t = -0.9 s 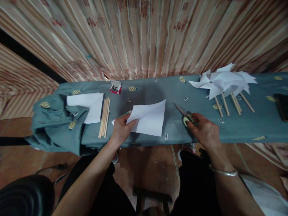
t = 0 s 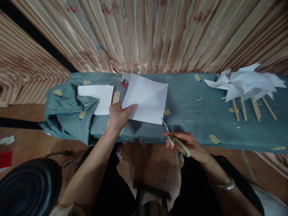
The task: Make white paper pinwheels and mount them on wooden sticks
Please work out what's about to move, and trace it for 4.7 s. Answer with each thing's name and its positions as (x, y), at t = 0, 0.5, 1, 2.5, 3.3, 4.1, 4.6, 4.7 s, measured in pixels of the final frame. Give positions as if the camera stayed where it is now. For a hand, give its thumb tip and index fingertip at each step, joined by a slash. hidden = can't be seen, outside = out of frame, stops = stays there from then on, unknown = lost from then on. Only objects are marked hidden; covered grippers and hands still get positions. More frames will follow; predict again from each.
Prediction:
creased white paper square: (145, 100) (150, 101) (150, 102) (153, 103) (156, 106) (158, 108) stops
left hand: (137, 105)/(134, 105) (142, 108)/(138, 107) (141, 108)/(138, 107) (144, 110)/(142, 109) (146, 112)/(144, 111) (148, 114)/(147, 113) stops
right hand: (172, 146)/(161, 137) (171, 145)/(161, 137) (170, 146)/(162, 142) (167, 146)/(161, 137) (167, 147)/(162, 137) (167, 145)/(164, 143) stops

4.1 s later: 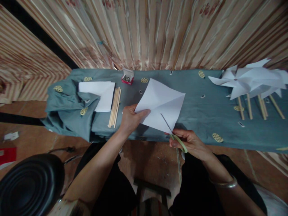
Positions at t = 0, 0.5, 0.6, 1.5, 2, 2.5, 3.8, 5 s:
creased white paper square: (160, 105) (160, 105) (161, 105) (163, 108) (163, 107) (161, 106) (176, 121) (183, 104)
green-handled scissors: (173, 134) (174, 133) (174, 134) (175, 134) (175, 134) (175, 136) (205, 117) (209, 114)
left hand: (150, 111)/(148, 110) (150, 111)/(148, 109) (152, 111)/(149, 110) (154, 113)/(151, 113) (153, 113)/(150, 113) (151, 111)/(148, 111) (164, 112)/(150, 99) (169, 110)/(165, 114)
right hand: (169, 143)/(165, 140) (169, 143)/(166, 140) (169, 143)/(167, 141) (168, 142)/(171, 144) (169, 142)/(166, 140) (169, 146)/(168, 144) (192, 123)/(195, 114) (192, 119)/(198, 120)

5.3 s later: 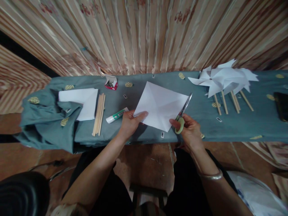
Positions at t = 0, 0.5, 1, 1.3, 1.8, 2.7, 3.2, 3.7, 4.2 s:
creased white paper square: (161, 107) (139, 90) (145, 95) (146, 96) (146, 96) (145, 96) (148, 98) (148, 98) (151, 100)
green-handled scissors: (183, 115) (166, 134) (165, 132) stops
left hand: (147, 113)/(145, 116) (130, 101)/(128, 102) (133, 104)/(132, 105) (134, 105)/(133, 106) (134, 105)/(133, 106) (134, 105)/(133, 106) (137, 107)/(135, 108) (137, 107)/(136, 107) (139, 109)/(138, 109)
right hand: (170, 120)/(173, 119) (159, 141)/(157, 135) (158, 140)/(156, 134) (158, 141)/(156, 135) stops

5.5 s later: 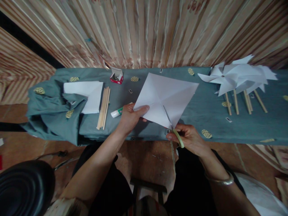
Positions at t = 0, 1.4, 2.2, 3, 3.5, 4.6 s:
creased white paper square: (165, 100) (164, 101) (152, 95) (167, 123) (176, 103) (144, 89)
green-handled scissors: (173, 127) (173, 127) (177, 131) (194, 112) (211, 105) (170, 128)
left hand: (150, 107)/(149, 108) (150, 108)/(149, 108) (140, 102)/(139, 102) (155, 125)/(152, 126) (161, 121)/(162, 111) (132, 93)/(132, 93)
right hand: (164, 137)/(172, 139) (165, 136)/(171, 138) (176, 145)/(174, 140) (181, 122)/(183, 114) (190, 108)/(195, 106) (166, 136)/(161, 133)

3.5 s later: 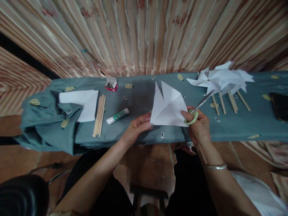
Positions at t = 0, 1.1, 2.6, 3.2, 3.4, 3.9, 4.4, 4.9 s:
creased white paper square: (168, 107) (137, 96) (139, 98) (143, 101) (143, 101) (145, 103) (145, 103) (148, 105)
green-handled scissors: (198, 107) (164, 131) stops
left hand: (154, 125)/(155, 116) (126, 100)/(126, 100) (129, 102)/(129, 102) (132, 104)/(133, 104) (132, 104)/(133, 104) (135, 106)/(136, 106) (134, 106)/(136, 106) (137, 108)/(138, 108)
right hand: (181, 112)/(185, 109) (159, 139)/(156, 137) (158, 142)/(157, 138) stops

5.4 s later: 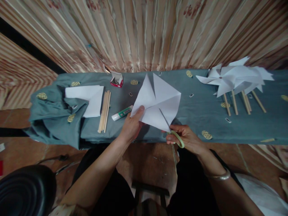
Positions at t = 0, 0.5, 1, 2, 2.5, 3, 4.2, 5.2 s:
creased white paper square: (156, 103) (157, 104) (156, 103) (160, 124) (168, 114) (163, 110) (154, 92) (157, 93)
green-handled scissors: (171, 129) (171, 129) (171, 129) (202, 119) (194, 117) (186, 113) (173, 130) (173, 130)
left hand: (145, 106)/(146, 106) (147, 107)/(147, 107) (146, 107)/(146, 107) (149, 116)/(149, 116) (144, 105)/(159, 110) (172, 121)/(166, 112) (154, 102)/(152, 99) (155, 103)/(153, 100)
right hand: (165, 139)/(165, 138) (165, 138)/(165, 137) (164, 138)/(166, 138) (189, 123)/(188, 116) (179, 123)/(180, 117) (171, 119)/(174, 114) (167, 135)/(166, 136) (168, 136)/(167, 136)

